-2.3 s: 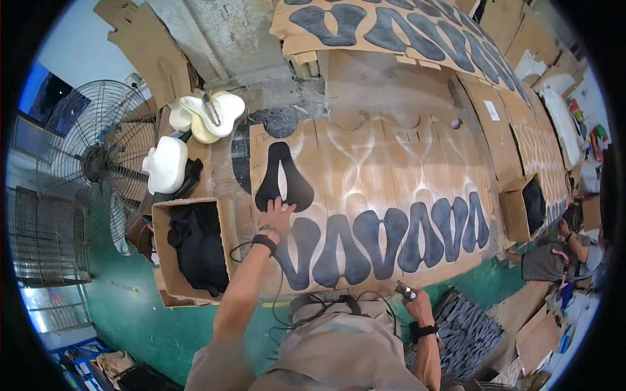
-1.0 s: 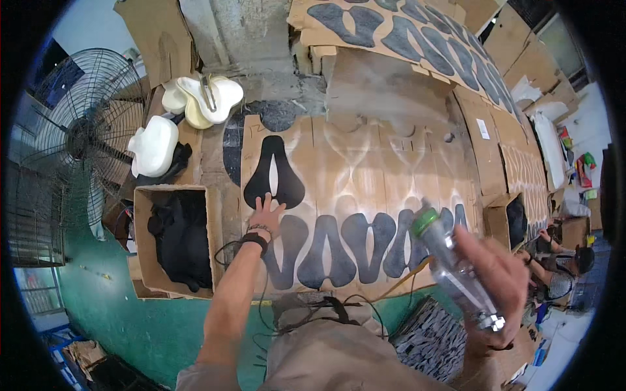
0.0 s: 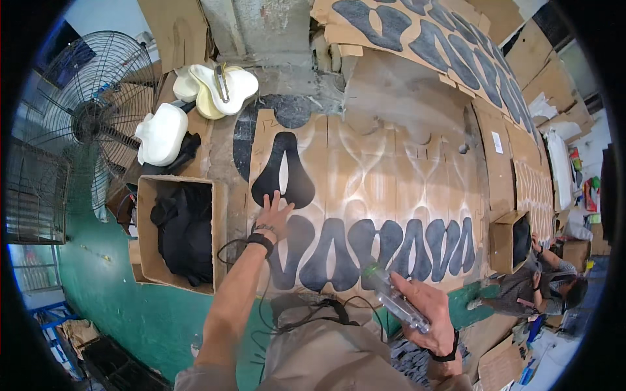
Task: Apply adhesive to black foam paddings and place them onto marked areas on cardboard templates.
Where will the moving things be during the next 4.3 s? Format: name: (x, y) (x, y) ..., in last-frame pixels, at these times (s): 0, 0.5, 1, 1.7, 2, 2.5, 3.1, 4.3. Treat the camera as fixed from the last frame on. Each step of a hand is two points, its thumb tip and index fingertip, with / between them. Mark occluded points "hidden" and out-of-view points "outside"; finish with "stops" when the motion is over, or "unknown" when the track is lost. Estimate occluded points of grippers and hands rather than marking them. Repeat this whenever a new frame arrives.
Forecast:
clear spray bottle with green cap: (395, 298) (404, 287) (404, 301) (397, 310) (392, 318) (396, 317) (403, 303) (404, 309)
left hand: (281, 228)/(292, 204) (280, 229)/(292, 204) (282, 222)/(289, 205) (300, 239)/(299, 227) (299, 239)/(301, 233) (301, 241)/(301, 235) (302, 240)/(301, 229) (291, 245)/(293, 232)
right hand: (404, 318)/(397, 271) (402, 303)/(405, 263) (398, 315)/(406, 279) (393, 322)/(401, 290) (389, 325)/(394, 294) (392, 327)/(393, 295) (394, 314)/(404, 283) (401, 321)/(409, 291)

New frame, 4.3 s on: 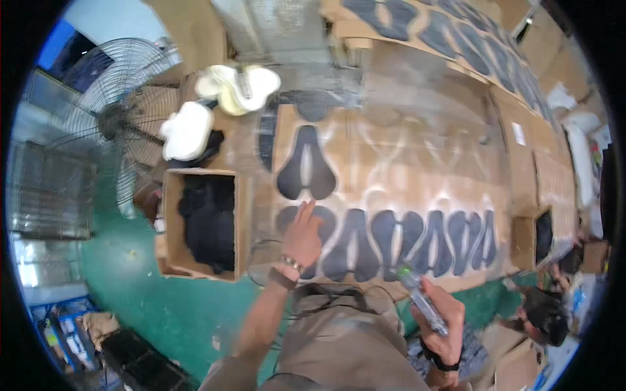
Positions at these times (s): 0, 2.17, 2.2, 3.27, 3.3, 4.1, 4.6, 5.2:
left hand: (314, 234)/(316, 221) (253, 211)/(240, 200) stops
right hand: (417, 312)/(427, 281) (410, 306)/(413, 275) (408, 309)/(409, 278) (414, 313)/(418, 280) (414, 310)/(421, 277) (419, 319)/(426, 289) (423, 315)/(431, 286) (422, 309)/(433, 278)

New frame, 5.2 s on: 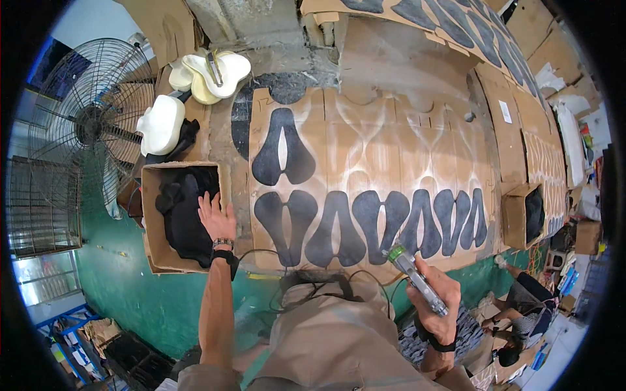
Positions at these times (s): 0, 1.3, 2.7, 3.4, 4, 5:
clear spray bottle with green cap: (417, 281) (417, 288) (413, 283) (364, 271) (390, 285) (394, 288)
left hand: (228, 205)/(217, 193) (228, 205)/(217, 194) (219, 201)/(213, 191) (227, 190)/(217, 180) (228, 207)/(217, 196) (229, 205)/(218, 194)
right hand: (408, 292)/(416, 259) (415, 300)/(417, 273) (408, 303)/(411, 262) (368, 297)/(377, 252) (389, 299)/(388, 265) (393, 299)/(394, 267)

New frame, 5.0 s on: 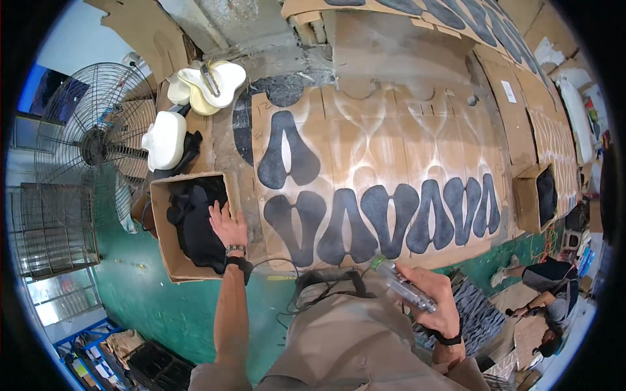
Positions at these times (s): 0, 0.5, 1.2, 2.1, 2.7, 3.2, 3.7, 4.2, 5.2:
clear spray bottle with green cap: (402, 284) (415, 281) (425, 284) (415, 288) (391, 313) (388, 343) (378, 351) (359, 340) (398, 313)
left hand: (238, 212)/(226, 202) (237, 212)/(226, 203) (236, 212)/(225, 204) (238, 212)/(226, 203) (241, 209)/(230, 200) (246, 204)/(233, 195) (228, 223)/(217, 213) (222, 216)/(201, 201) (186, 238)/(177, 242)
right hand: (402, 296)/(400, 264) (410, 294)/(413, 261) (419, 296)/(423, 265) (415, 297)/(415, 268) (386, 324)/(388, 299) (380, 351)/(387, 329) (371, 357)/(379, 338) (369, 353)/(371, 325) (394, 323)/(400, 302)

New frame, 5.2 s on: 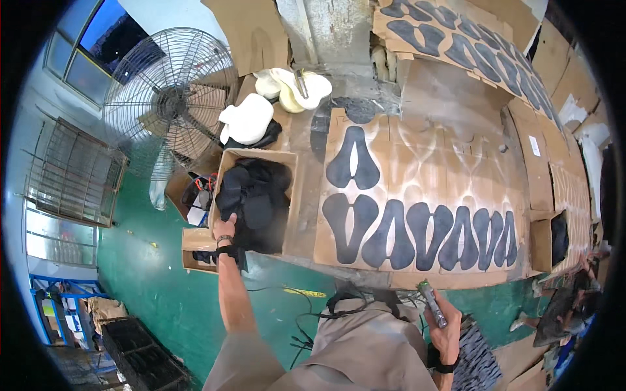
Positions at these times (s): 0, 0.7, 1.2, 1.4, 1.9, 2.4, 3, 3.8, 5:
clear spray bottle with green cap: (432, 304) (435, 305) (435, 302) (438, 301) (451, 293) stops
black saddle-shaped foam padding: hidden (253, 207) (250, 207) (254, 208) (351, 202) (402, 201) (399, 166) (385, 160) (385, 161)
left hand: (234, 213)/(221, 216) (245, 227)/(241, 217) (238, 221)/(241, 214) (243, 219)/(249, 217) (329, 190)/(334, 189) (404, 188)/(396, 190) (398, 148)/(392, 152) (367, 151)/(360, 146) (368, 142)/(368, 137)
right hand: (427, 314)/(435, 294) (431, 313)/(439, 295) (432, 312)/(440, 292) (434, 311)/(441, 292) (449, 301)/(454, 287) stops

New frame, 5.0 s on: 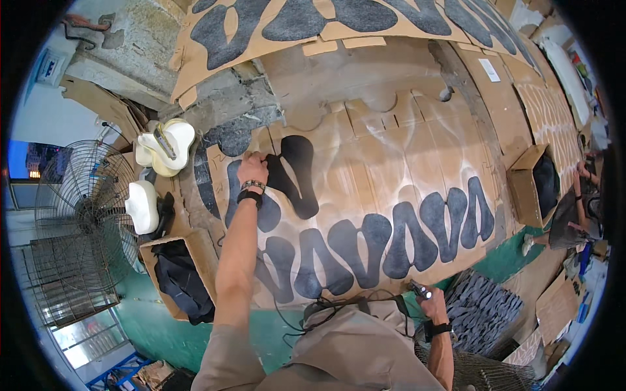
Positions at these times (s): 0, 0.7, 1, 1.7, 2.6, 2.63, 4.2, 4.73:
clear spray bottle with green cap: (421, 290) (421, 290) (421, 290) (420, 288) (422, 291) (422, 292) (382, 332) (398, 318)
left hand: (263, 162)/(261, 157) (295, 207)/(295, 199) (297, 210)/(296, 206) (297, 217)/(297, 217) (301, 231)/(305, 217) (302, 231)/(305, 217) (308, 238)/(308, 216) (308, 240)/(307, 216)
right hand: (419, 299)/(420, 286) (419, 298)/(420, 286) (419, 298)/(420, 285) (418, 298)/(420, 286) (418, 300)/(420, 287) (420, 301)/(421, 287) (385, 350)/(381, 307) (399, 330)/(396, 298)

